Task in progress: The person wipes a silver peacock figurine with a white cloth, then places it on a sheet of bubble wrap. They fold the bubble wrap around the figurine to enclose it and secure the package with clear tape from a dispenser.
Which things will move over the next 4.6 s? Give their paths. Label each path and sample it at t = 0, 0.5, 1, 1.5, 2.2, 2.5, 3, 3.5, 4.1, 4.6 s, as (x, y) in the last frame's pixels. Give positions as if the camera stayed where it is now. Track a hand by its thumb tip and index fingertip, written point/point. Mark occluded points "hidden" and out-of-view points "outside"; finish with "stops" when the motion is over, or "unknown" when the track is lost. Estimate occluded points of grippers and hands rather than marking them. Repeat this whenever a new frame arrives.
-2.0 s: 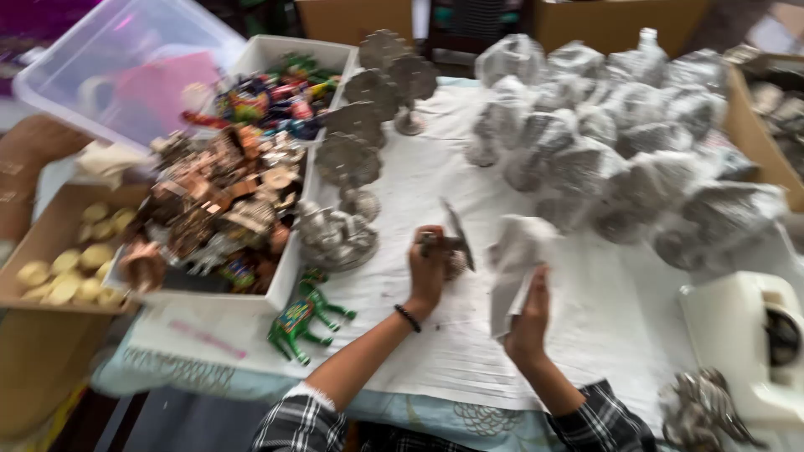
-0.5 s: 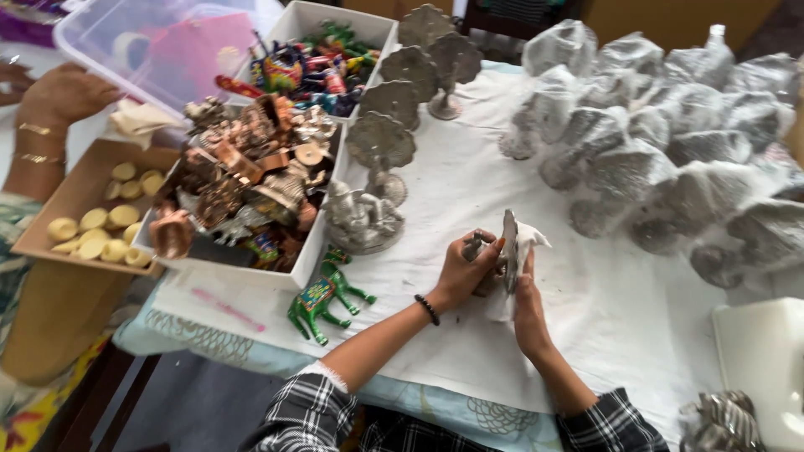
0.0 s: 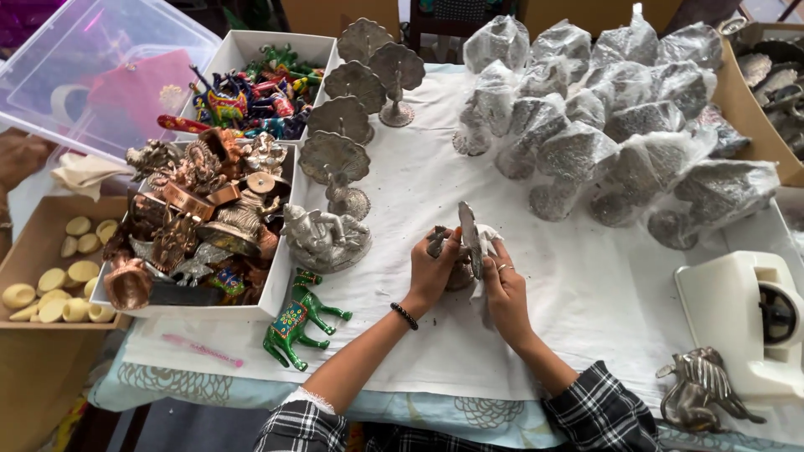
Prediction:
silver peacock figurine: (461, 251) (469, 255) (469, 253) (469, 252) (470, 253) (469, 253) (480, 251) stops
white wiping cloth: (484, 257) (490, 268) (491, 268) (494, 263) (496, 263) (502, 243) (495, 278) (504, 286) hidden hidden
left hand: (459, 234)/(459, 243) (469, 241)/(462, 251) (471, 240)/(463, 251) (470, 241)/(464, 254) (470, 241)/(464, 251) (474, 244)/(468, 247) (488, 261)/(476, 249) (496, 274)/(485, 256) stops
right hand: (488, 261)/(474, 261) (488, 258)/(477, 249) (488, 259)/(480, 247) (486, 259)/(479, 249) (488, 259)/(480, 249) (506, 269)/(499, 238) (497, 254)/(490, 258) (501, 248)/(499, 247) stops

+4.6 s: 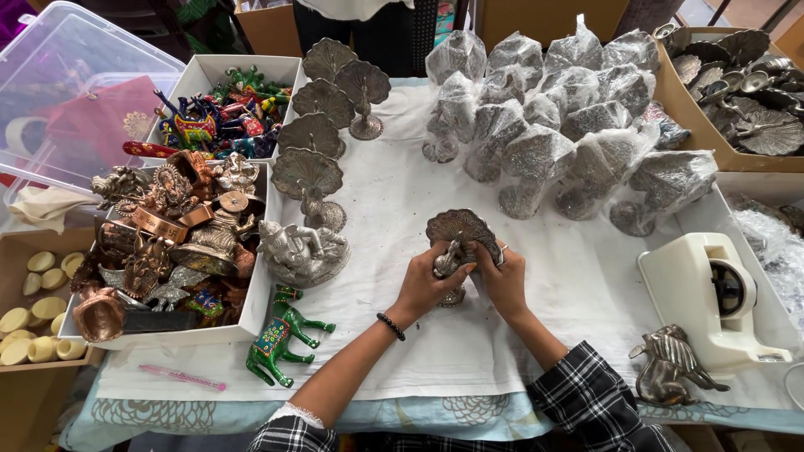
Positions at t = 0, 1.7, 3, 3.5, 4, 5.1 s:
silver peacock figurine: (457, 250) (447, 255) (453, 259) (453, 245) (444, 260) (438, 252)
left hand: (471, 267)/(460, 254) (458, 270)/(414, 213) (444, 251)/(440, 233) (439, 251)/(436, 230) (435, 243)/(428, 221) (431, 247)/(431, 237)
right hand: (473, 244)/(470, 245) outside (488, 241)/(495, 216) (435, 271)/(425, 251) (484, 215)/(454, 217) (458, 245)/(446, 228)

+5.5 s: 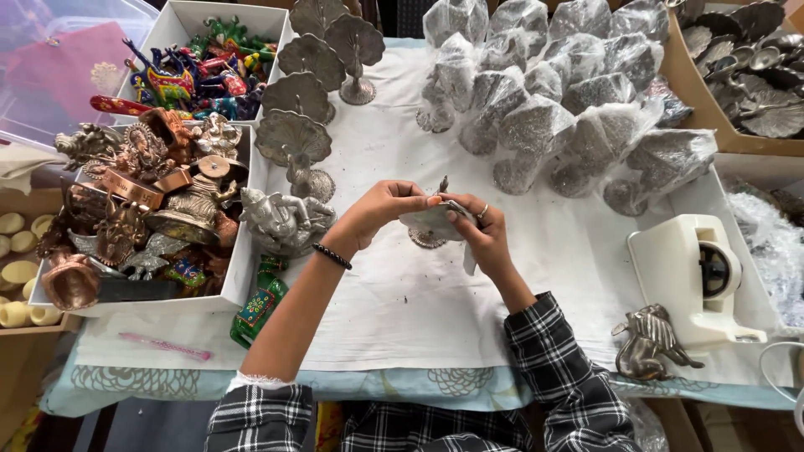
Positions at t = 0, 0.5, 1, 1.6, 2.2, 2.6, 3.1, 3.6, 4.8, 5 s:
silver peacock figurine: (433, 221) (431, 220) (432, 221) (427, 219) (423, 216) (433, 213) (410, 207) (409, 218) (439, 214) (439, 214)
white wiping cloth: (462, 239) (459, 240) (461, 239) (461, 244) (454, 243) (450, 242) (437, 239) (421, 236) (446, 239) (446, 239)
left hand: (431, 199)/(426, 207) (442, 196)/(422, 208) (433, 198)/(431, 207) (421, 210)/(423, 209) (417, 210)/(423, 203) (414, 208)/(419, 200) (389, 203)/(383, 183) (377, 217)/(405, 180) (431, 217)/(434, 208) (428, 216)/(433, 209)
right hand: (450, 213)/(440, 198) (446, 213)/(437, 204) (447, 214)/(436, 202) (438, 210)/(433, 209) (439, 174)/(437, 197) (485, 187)/(464, 210) (446, 209)/(424, 201) (432, 219)/(429, 204) (479, 211)/(447, 216) (478, 212)/(445, 218)

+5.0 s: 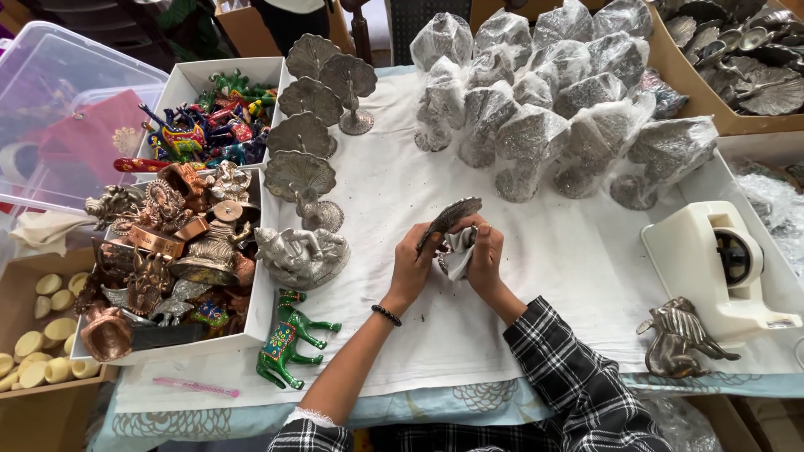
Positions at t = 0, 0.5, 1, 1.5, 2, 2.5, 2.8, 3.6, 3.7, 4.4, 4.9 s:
white wiping cloth: (457, 254) (457, 253) (456, 253) (456, 252) (455, 254) (454, 253) (457, 253) (452, 257) (452, 257) (452, 263) (448, 267)
right hand: (486, 225)/(456, 233) (487, 225)/(455, 233) (487, 226)/(455, 233) (486, 224)/(453, 232) (487, 224)/(455, 232) (485, 225)/(454, 233) (487, 225)/(456, 233) (484, 226)/(452, 233) (483, 226)/(451, 234) (471, 224)/(454, 237) (466, 230)/(450, 242)

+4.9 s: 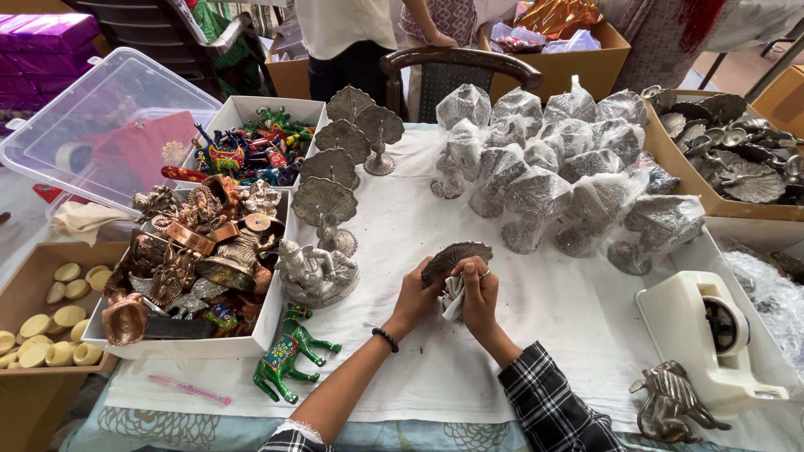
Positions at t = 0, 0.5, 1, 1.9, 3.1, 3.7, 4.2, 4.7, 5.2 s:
white wiping cloth: (452, 298) (453, 298) (455, 297) (455, 295) (469, 275) hidden hidden (463, 233) (468, 230)
left hand: (449, 270)/(444, 269) (447, 271)/(445, 270) (449, 274)/(447, 274) (449, 272)/(447, 274) (442, 265)/(453, 264) (434, 260)/(429, 253) (450, 270)/(445, 264) (449, 283)/(450, 265) (453, 278)/(451, 270)
right hand: (472, 263)/(456, 274) (472, 265)/(457, 275) (474, 267)/(460, 277) (474, 268)/(459, 275) (489, 253)/(476, 255) (469, 253)/(470, 240) (473, 258)/(455, 245) (495, 256)/(466, 245) (495, 262)/(475, 237)

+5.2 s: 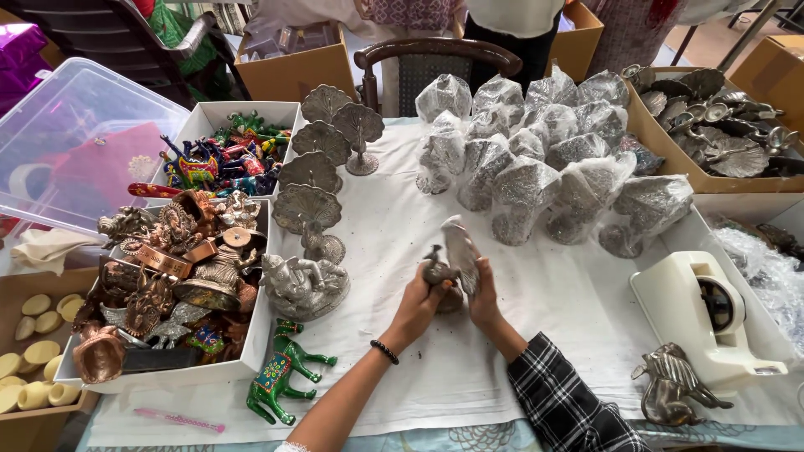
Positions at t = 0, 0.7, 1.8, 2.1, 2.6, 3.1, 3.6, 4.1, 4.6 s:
silver peacock figurine: (448, 267) (445, 262) (439, 262) (433, 263) (437, 259) (432, 266) (439, 266) (443, 266) (446, 271)
white wiping cloth: (456, 229) (460, 226) (454, 229) (450, 242) (454, 241) (459, 240) stops
left hand: (444, 279)/(442, 270) (443, 273)/(438, 267) (437, 270)/(434, 265) (426, 265)/(431, 261) (432, 269)/(427, 261) (444, 287)/(436, 258) (454, 287)/(440, 265) stops
right hand: (486, 259)/(463, 234) (481, 274)/(469, 228) (474, 273)/(460, 229) (465, 274)/(450, 232) (466, 261)/(444, 234) (454, 250)/(453, 238) (467, 247)/(465, 234) (469, 241)/(461, 230) (463, 240)/(457, 234)

